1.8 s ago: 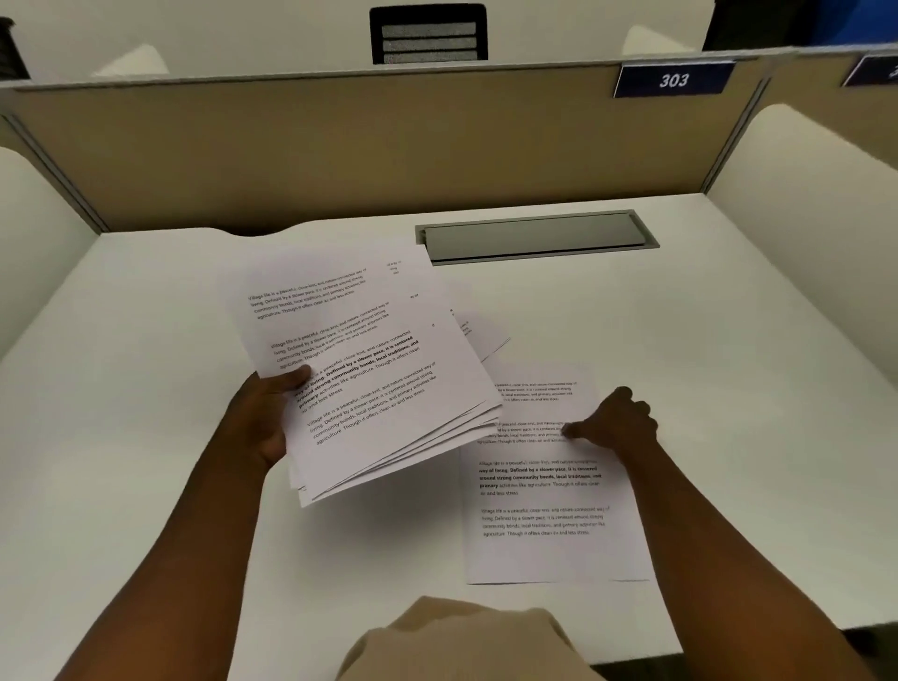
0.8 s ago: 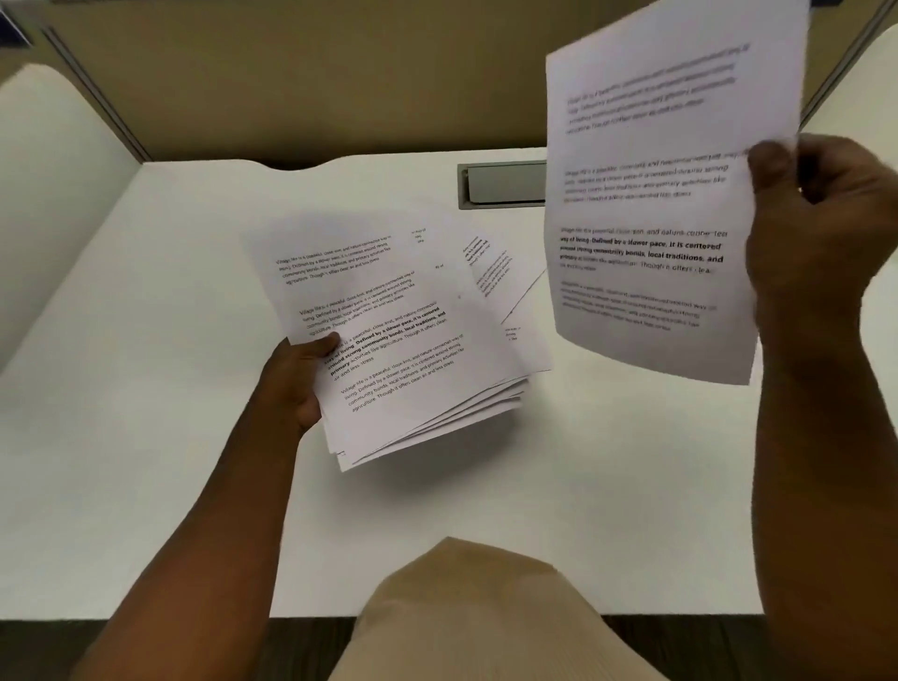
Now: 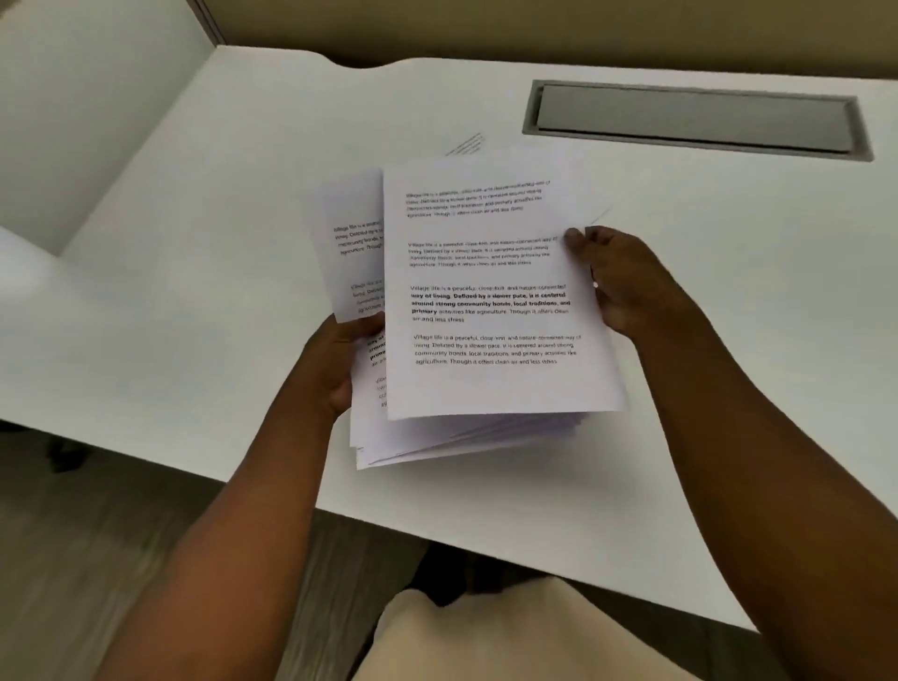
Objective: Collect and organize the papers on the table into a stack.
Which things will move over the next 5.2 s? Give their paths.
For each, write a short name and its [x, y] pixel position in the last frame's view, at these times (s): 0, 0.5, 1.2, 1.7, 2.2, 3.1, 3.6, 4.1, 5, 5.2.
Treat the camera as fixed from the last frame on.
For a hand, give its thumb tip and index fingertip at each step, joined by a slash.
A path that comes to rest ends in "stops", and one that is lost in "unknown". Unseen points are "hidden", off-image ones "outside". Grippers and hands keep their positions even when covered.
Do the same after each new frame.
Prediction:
stack of printed papers: [442, 337] [452, 331] [375, 275] [369, 250] [370, 239] [382, 238] [381, 257] stops
printed paper sheet: [494, 278] [461, 320] [384, 267] [379, 243] [378, 231] [390, 231] hidden hidden hidden hidden
printed paper sheet: [484, 152] [484, 152] [484, 152] [484, 152] [395, 102] outside outside [132, 93] [275, 152] [280, 151]
left hand: [389, 322]/[395, 301] [351, 289]/[384, 292] [323, 260]/[332, 241] [317, 239]/[327, 221] [314, 225]/[322, 212] [335, 222]/[345, 204] [340, 216]/[353, 203] [339, 240]/[350, 227] [327, 239]/[336, 227] [328, 239]/[339, 225]
right hand: [563, 234]/[557, 243] [521, 265]/[531, 256] [512, 241]/[509, 253] [552, 206]/[572, 199] [551, 200]/[608, 186] [623, 60]/[637, 72] [512, 198]/[521, 200] [446, 271]/[448, 282] [567, 209]/[612, 185] [569, 205]/[603, 192]

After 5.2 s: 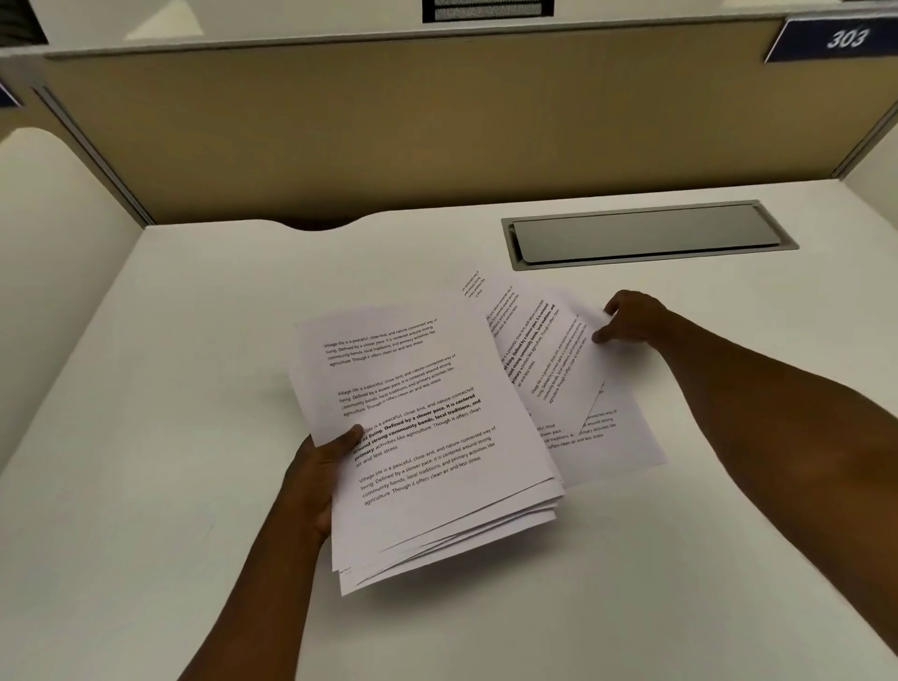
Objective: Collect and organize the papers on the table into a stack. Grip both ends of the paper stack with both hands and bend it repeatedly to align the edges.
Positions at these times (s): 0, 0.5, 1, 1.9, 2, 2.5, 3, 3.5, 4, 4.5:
stack of printed papers: [421, 440] [428, 433] [490, 449] [661, 463] [695, 434] [756, 412] [734, 397] [678, 422] [603, 439] [636, 292]
printed paper sheet: [537, 344] [604, 270] hidden outside outside outside outside hidden hidden hidden
printed paper sheet: [606, 428] [606, 428] [606, 428] [606, 428] [606, 428] [603, 397] [649, 301] [700, 354] [698, 450] hidden
left hand: [365, 436]/[366, 412] [366, 432]/[366, 410] [431, 397]/[438, 382] [591, 435]/[586, 411] [579, 410]/[570, 403] [539, 419]/[481, 408] [524, 288]/[499, 285] [529, 369]/[516, 357] [517, 443]/[514, 402] [554, 384]/[541, 318]
right hand: [592, 335]/[613, 314] [690, 252]/[705, 250] [686, 393]/[697, 393] [756, 476]/[729, 451] [791, 463]/[761, 437] [831, 452]/[821, 429] [815, 434]/[806, 411] [732, 423]/[717, 401] [729, 408]/[673, 395] [710, 339]/[720, 309]

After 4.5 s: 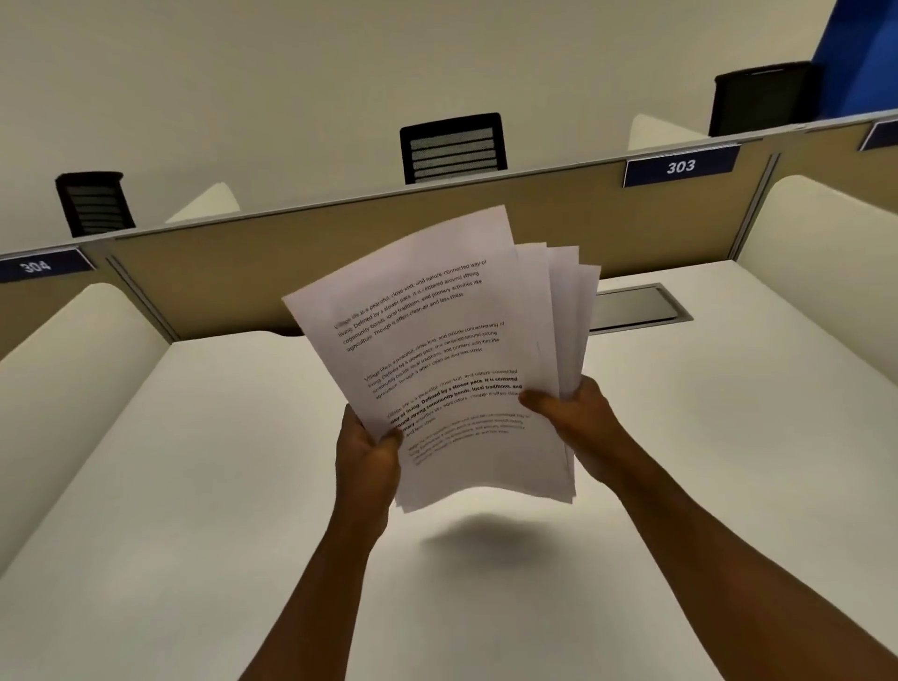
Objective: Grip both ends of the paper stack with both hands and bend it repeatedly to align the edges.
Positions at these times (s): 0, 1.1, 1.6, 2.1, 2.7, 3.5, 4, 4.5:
stack of printed papers: [456, 365] [468, 422] [468, 424] [471, 429] [467, 430] [468, 424] [468, 407] [466, 418]
left hand: [405, 436]/[391, 388] [398, 382]/[356, 313] [394, 366]/[379, 333] [393, 413]/[353, 379] [406, 433]/[397, 410] [413, 426]/[399, 403] [410, 409]/[395, 384] [416, 423]/[404, 401]
right hand: [517, 395]/[518, 373] [531, 361]/[571, 302] [539, 339]/[551, 325] [558, 392]/[567, 368] [531, 428]/[526, 411] [530, 412]/[526, 390] [528, 394]/[528, 369] [525, 409]/[523, 386]

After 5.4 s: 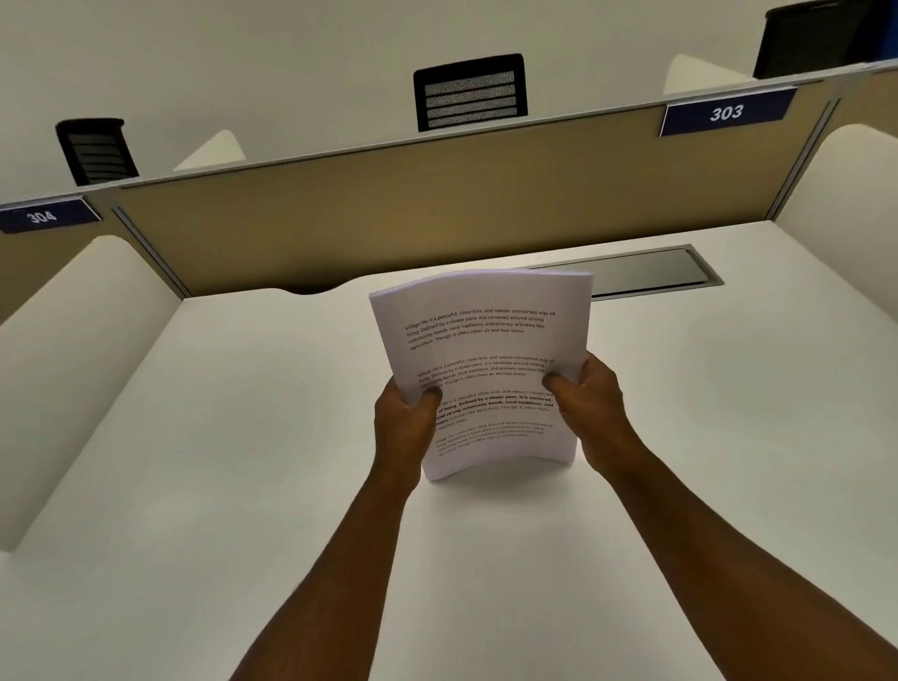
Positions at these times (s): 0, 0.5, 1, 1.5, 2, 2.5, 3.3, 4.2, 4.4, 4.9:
stack of printed papers: [488, 372] [494, 369] [490, 379] [505, 385] [503, 381] [503, 355] [491, 373] [490, 375] [493, 400] [491, 372]
left hand: [440, 388]/[431, 367] [440, 392]/[432, 369] [443, 405]/[438, 384] [430, 372]/[435, 365] [430, 363]/[420, 331] [392, 364]/[379, 341] [397, 378]/[385, 360] [403, 392]/[392, 373] [409, 400]/[395, 380] [403, 387]/[390, 365]
right hand: [545, 372]/[546, 348] [553, 366]/[554, 347] [545, 381]/[546, 359] [579, 304]/[632, 219] [558, 322]/[543, 319] [592, 319]/[585, 310] [585, 368]/[582, 344] [576, 376]/[574, 352] [575, 378]/[576, 358] [580, 368]/[578, 346]

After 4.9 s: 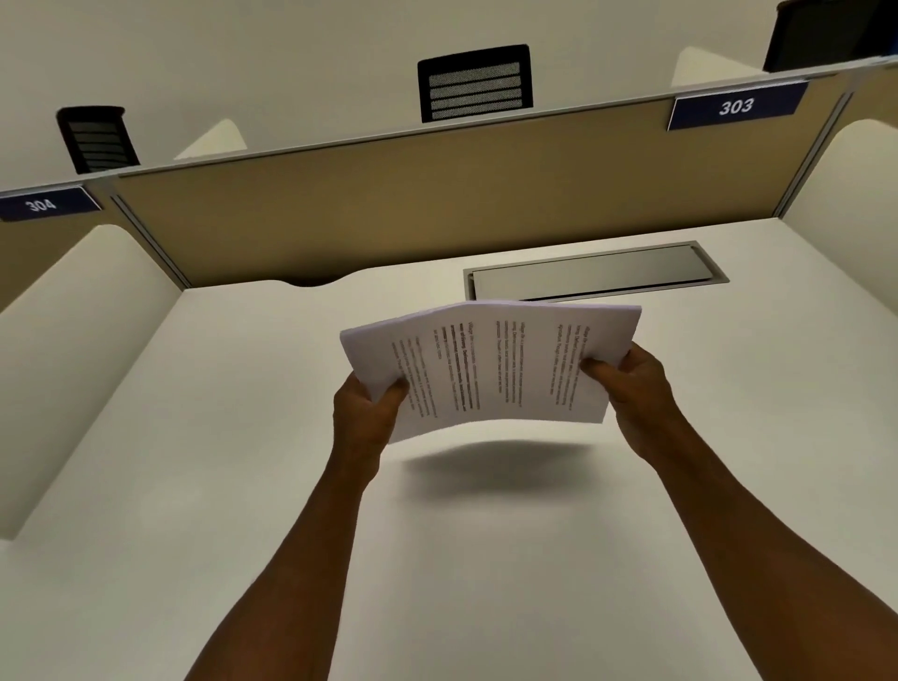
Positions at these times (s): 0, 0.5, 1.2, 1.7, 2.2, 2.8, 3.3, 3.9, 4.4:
stack of printed papers: [492, 368] [497, 390] [496, 339] [485, 332] [477, 367] [473, 352] [474, 358] [475, 352] [477, 376]
left hand: [404, 382]/[391, 360] [414, 394]/[405, 379] [421, 313]/[379, 240] [411, 332]/[412, 318] [422, 377]/[414, 356] [417, 372]/[411, 349] [421, 383]/[416, 362] [422, 390]/[420, 366] [428, 411]/[426, 390]
right hand: [583, 364]/[582, 343] [583, 372]/[592, 348] [540, 310]/[530, 298] [549, 322]/[550, 297] [539, 364]/[535, 337] [530, 355]/[529, 332] [525, 365]/[526, 344] [526, 366]/[528, 343] [529, 390]/[526, 367]

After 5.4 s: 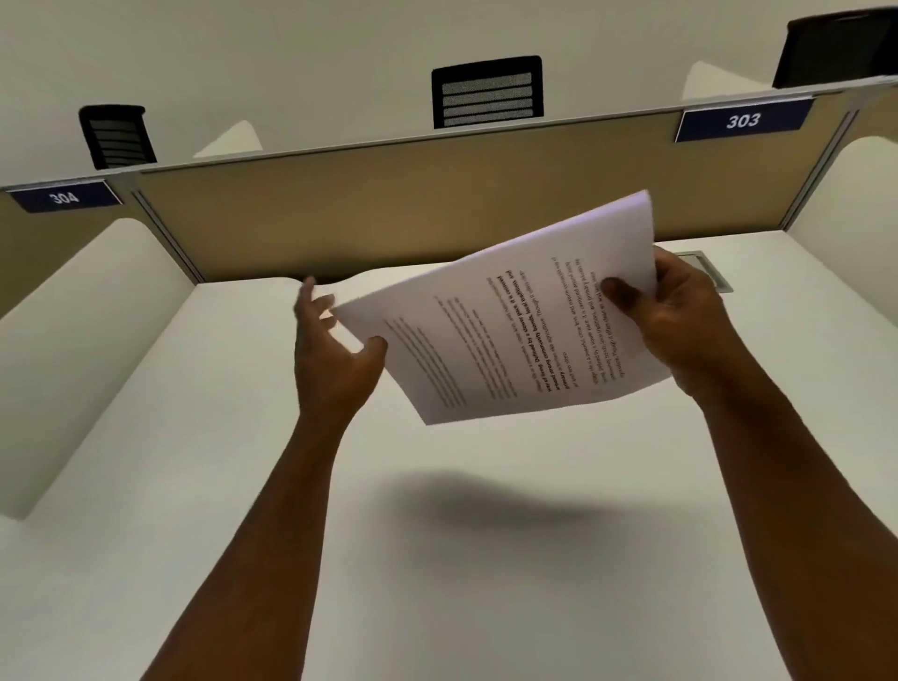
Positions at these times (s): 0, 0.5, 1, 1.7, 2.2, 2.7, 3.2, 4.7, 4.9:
stack of printed papers: [512, 323] [488, 369] [487, 393] [486, 373] [488, 394] [485, 375] [478, 311] [485, 367] [487, 372]
left hand: [379, 336]/[321, 282] [393, 381]/[394, 359] [399, 402]/[396, 381] [400, 396]/[392, 371] [395, 399]/[397, 380] [424, 316]/[423, 316] [414, 324]/[407, 300] [428, 386]/[431, 365] [426, 389]/[432, 365]
right hand: [604, 277]/[603, 265] [582, 359]/[581, 341] [572, 384]/[573, 362] [577, 376]/[577, 352] [571, 381]/[590, 354] [521, 323]/[521, 311] [546, 295]/[545, 274] [541, 376]/[536, 354] [546, 375]/[542, 353]

